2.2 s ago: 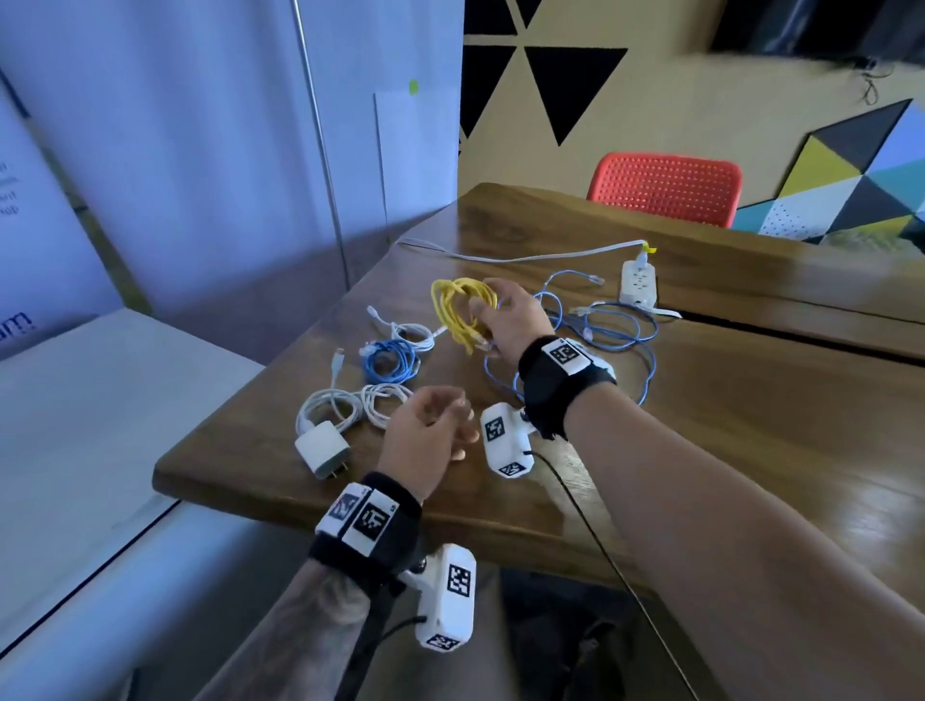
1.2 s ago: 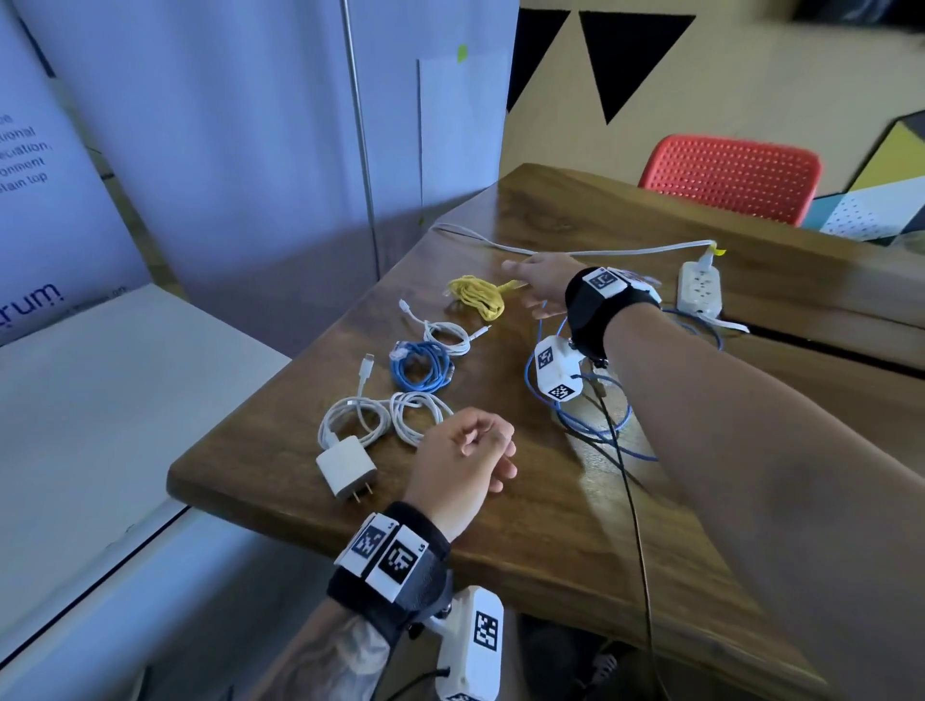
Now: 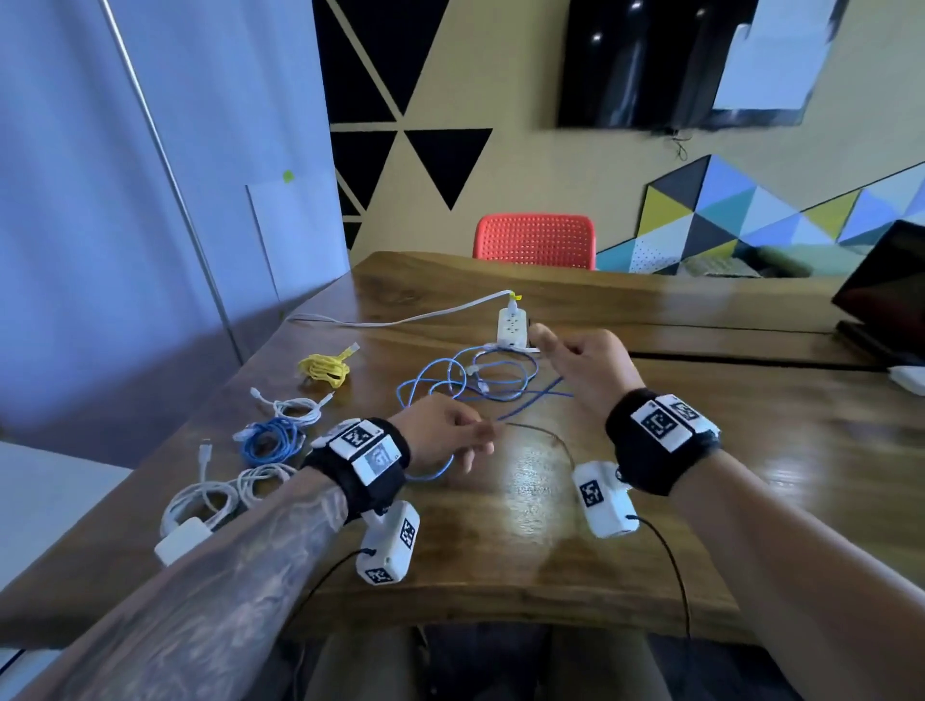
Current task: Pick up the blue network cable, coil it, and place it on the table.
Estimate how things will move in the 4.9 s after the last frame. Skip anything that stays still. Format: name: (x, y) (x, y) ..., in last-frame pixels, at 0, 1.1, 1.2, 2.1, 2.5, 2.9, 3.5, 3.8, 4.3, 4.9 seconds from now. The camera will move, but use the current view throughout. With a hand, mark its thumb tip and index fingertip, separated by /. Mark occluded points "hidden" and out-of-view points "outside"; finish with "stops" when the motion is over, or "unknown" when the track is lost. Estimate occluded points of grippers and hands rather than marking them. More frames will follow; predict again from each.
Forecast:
long blue network cable: (499, 397) (526, 319) (530, 331) (611, 160) (534, 353) (557, 338) (658, 405) (617, 498) (616, 547) (527, 642)
left hand: (504, 424)/(484, 452) (459, 232)/(469, 205) (478, 228)/(487, 188) (402, 348)/(407, 362) (435, 291)/(432, 329) (501, 347)/(487, 371) (472, 460)/(465, 502) (420, 428)/(424, 421) (448, 504)/(462, 505) (448, 521)/(479, 533)
right hand: (534, 328)/(583, 367) (625, 279)/(618, 333) (587, 246)/(567, 302) (854, 92)/(795, 132) (674, 274)/(679, 253) (570, 314)/(580, 339) (654, 377)/(646, 400) (558, 486)/(552, 483) (525, 601)/(532, 597) (527, 553)/(511, 537)

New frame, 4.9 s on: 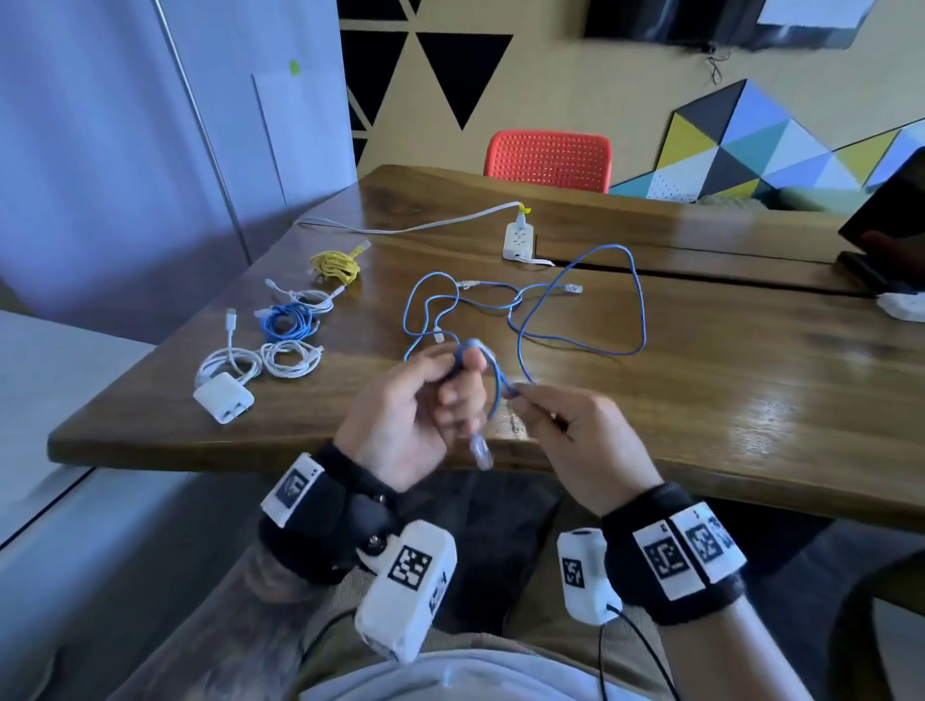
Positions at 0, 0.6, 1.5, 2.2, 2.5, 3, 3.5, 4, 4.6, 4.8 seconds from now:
long blue network cable: (520, 354) (493, 367) (465, 409) (486, 393) (465, 387) (494, 382) (479, 362) (516, 393) (500, 375) (497, 367)
short blue network cable: (445, 304) (445, 304) (445, 304) (445, 304) (445, 304) (445, 304) (445, 304) (437, 296) (497, 260) (520, 277)
left hand: (454, 359)/(481, 364) (470, 394)/(491, 404) (445, 371)/(464, 371) (463, 376)/(494, 382) (445, 355)/(467, 351) (494, 387)/(493, 407) (471, 364)/(453, 390) (501, 395)/(487, 417) (475, 386)/(449, 407) (461, 362)/(440, 389)
right hand: (519, 398)/(507, 387) (502, 436)/(512, 452) (486, 464)/(495, 472) (523, 414)/(507, 399) (487, 448)/(512, 466) (506, 396)/(516, 410) (510, 343)/(531, 362) (523, 304)/(510, 292) (552, 290)/(549, 278) (546, 302)/(542, 283)

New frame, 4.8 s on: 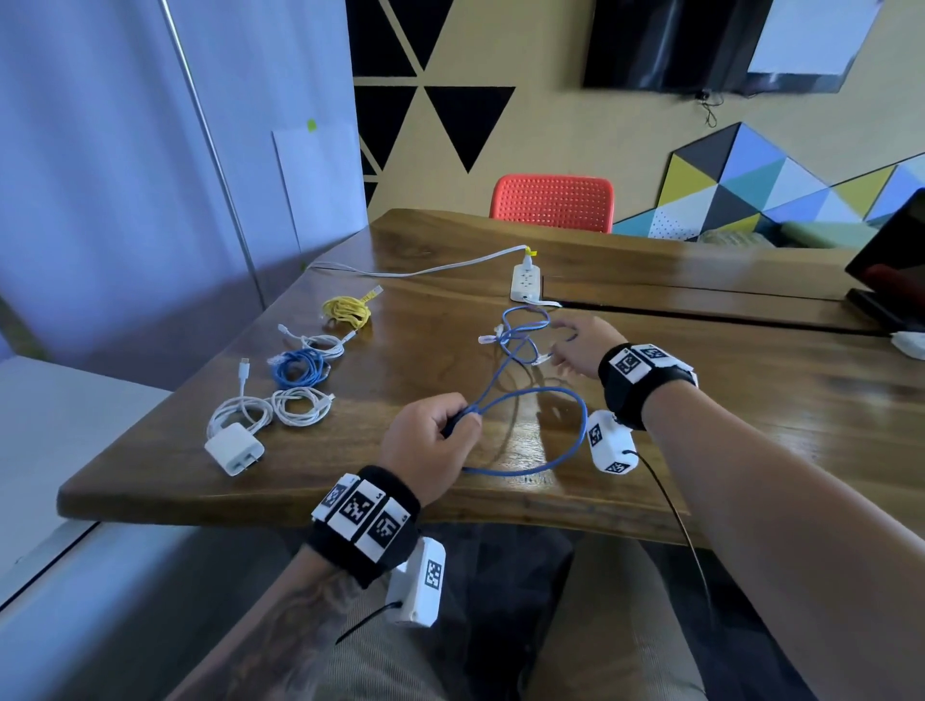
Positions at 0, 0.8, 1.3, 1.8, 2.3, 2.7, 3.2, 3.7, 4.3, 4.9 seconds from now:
long blue network cable: (509, 419) (508, 399) (494, 365) (466, 361) (475, 399) (408, 356) (419, 394) (499, 459) (445, 418) (485, 448)
left hand: (473, 415)/(452, 442) (479, 399)/(462, 427) (456, 365)/(443, 401) (439, 353)/(445, 387) (458, 404)/(455, 440) (375, 326)/(377, 340) (401, 365)/(415, 363) (495, 416)/(520, 466) (447, 404)/(460, 401) (460, 417)/(497, 448)
right hand: (556, 346)/(551, 327) (545, 306)/(540, 304) (539, 275)/(546, 287) (512, 426)/(520, 378) (594, 316)/(577, 343) (512, 398)/(510, 397) (480, 466)/(486, 481) (524, 418)/(522, 419) (481, 495)/(512, 510) (531, 433)/(518, 422)

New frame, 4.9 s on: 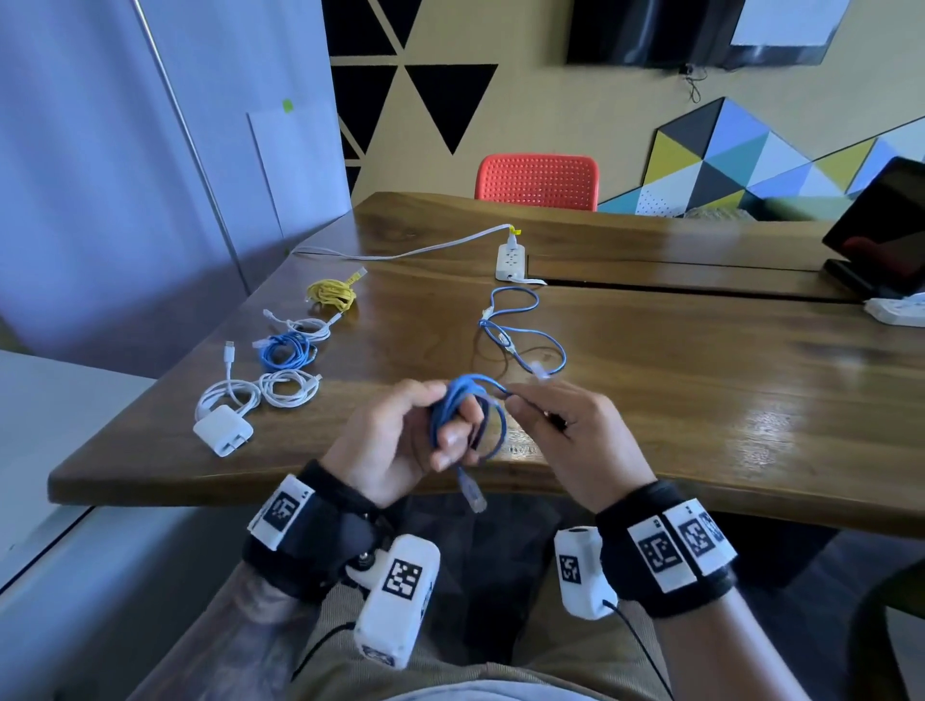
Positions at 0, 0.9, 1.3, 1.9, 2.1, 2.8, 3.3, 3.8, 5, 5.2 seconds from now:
long blue network cable: (468, 416) (480, 451) (481, 443) (508, 433) (510, 434) (464, 410) (482, 424) (472, 410) stops
left hand: (443, 387)/(478, 414) (485, 413)/(495, 458) (466, 399)/(474, 443) (504, 394)/(502, 432) (505, 398)/(511, 421) (450, 360)/(459, 393) (476, 372)/(485, 408) (451, 363)/(469, 393) (450, 361)/(471, 374) (457, 366)/(474, 379)
right hand: (513, 401)/(500, 391) (518, 421)/(525, 420) (482, 429)/(485, 451) (512, 427)/(508, 451) (516, 420)/(513, 445) (550, 392)/(534, 416) (525, 399)/(498, 409) (520, 410)/(526, 389) (516, 381)/(518, 382) (496, 390)/(492, 387)

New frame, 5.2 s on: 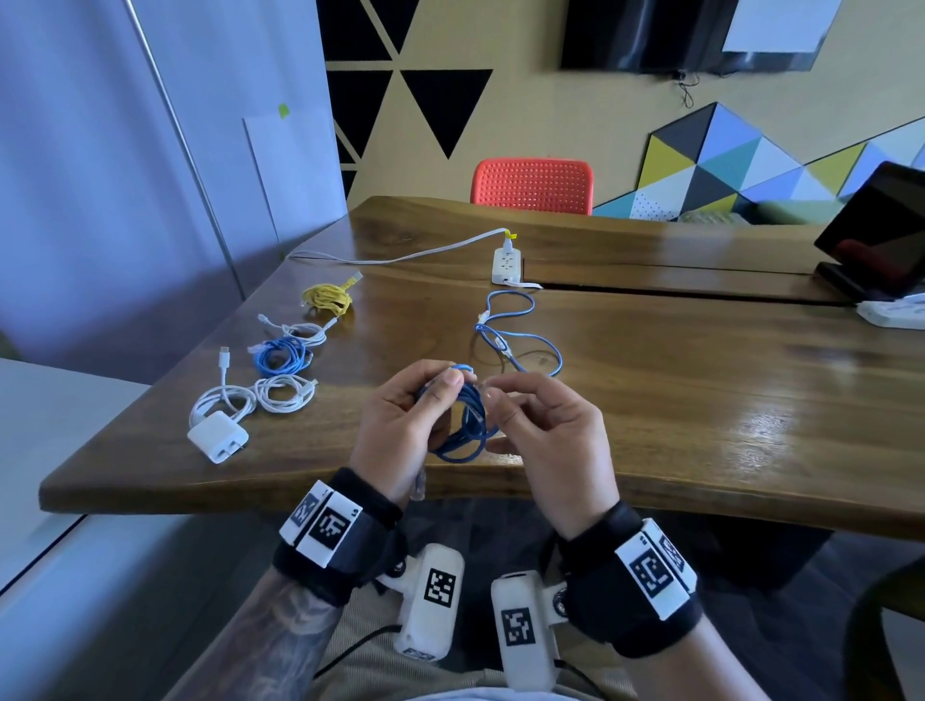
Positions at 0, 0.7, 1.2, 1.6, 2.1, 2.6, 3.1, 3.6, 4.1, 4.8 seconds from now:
long blue network cable: (462, 416) (459, 432) (469, 423) (473, 444) (480, 462) (482, 463) (489, 467) (492, 474) (474, 457) (464, 421)
left hand: (453, 371)/(470, 384) (470, 390)/(472, 399) (496, 420)/(481, 390) (494, 413)/(486, 413) (497, 422)/(517, 435) (504, 399)/(525, 404) (495, 395)/(521, 423) (508, 422)/(498, 430) (467, 407)/(469, 412) (467, 376)/(480, 386)
right hand: (492, 395)/(488, 392) (492, 407)/(501, 412) (500, 402)/(507, 384) (504, 406)/(501, 379) (504, 414)/(521, 415) (515, 405)/(494, 385) (515, 396)/(493, 383) (508, 399)/(505, 407) (552, 365)/(535, 369) (553, 359)/(543, 354)

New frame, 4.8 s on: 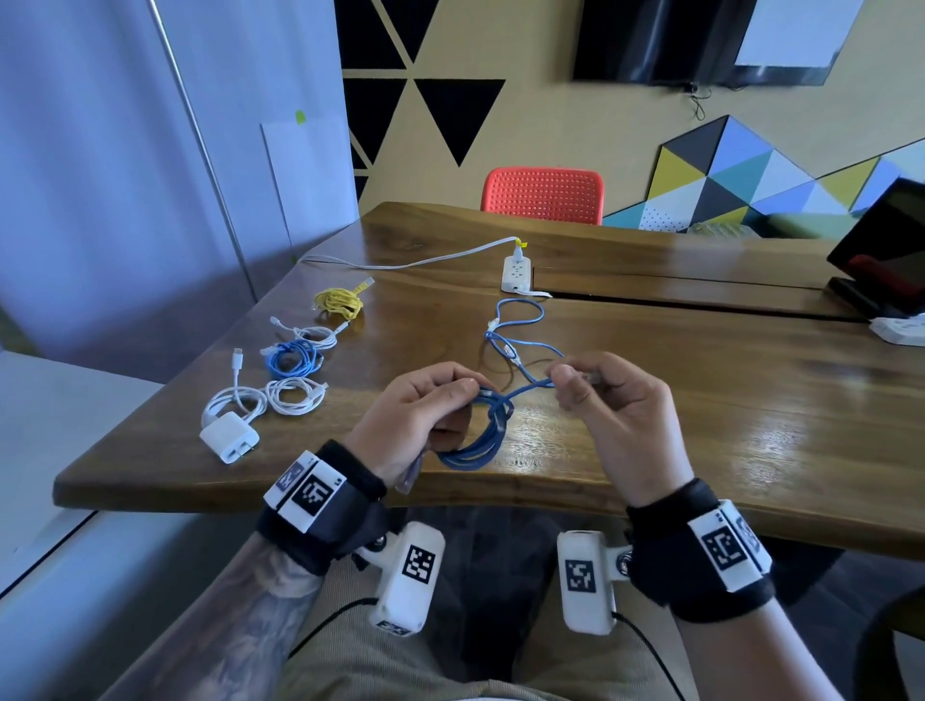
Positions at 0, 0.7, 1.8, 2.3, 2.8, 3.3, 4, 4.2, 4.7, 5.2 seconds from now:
long blue network cable: (476, 429) (482, 369) (489, 368) (468, 355) (487, 382) (497, 412) (436, 368) (420, 365) (414, 375) (444, 412)
left hand: (479, 384)/(492, 394) (456, 351)/(472, 360) (463, 354)/(463, 362) (439, 339)/(442, 346) (464, 358)/(476, 364) (484, 379)/(501, 386) (417, 354)/(422, 355) (402, 354)/(405, 356) (404, 350)/(407, 350) (441, 384)/(445, 379)
right hand: (566, 370)/(555, 364) (496, 377)/(509, 362) (517, 380)/(518, 378) (510, 399)/(516, 403) (543, 365)/(539, 365) (520, 354)/(520, 336) (448, 357)/(452, 351) (433, 354)/(439, 354) (430, 361)/(438, 363) (448, 370)/(443, 361)

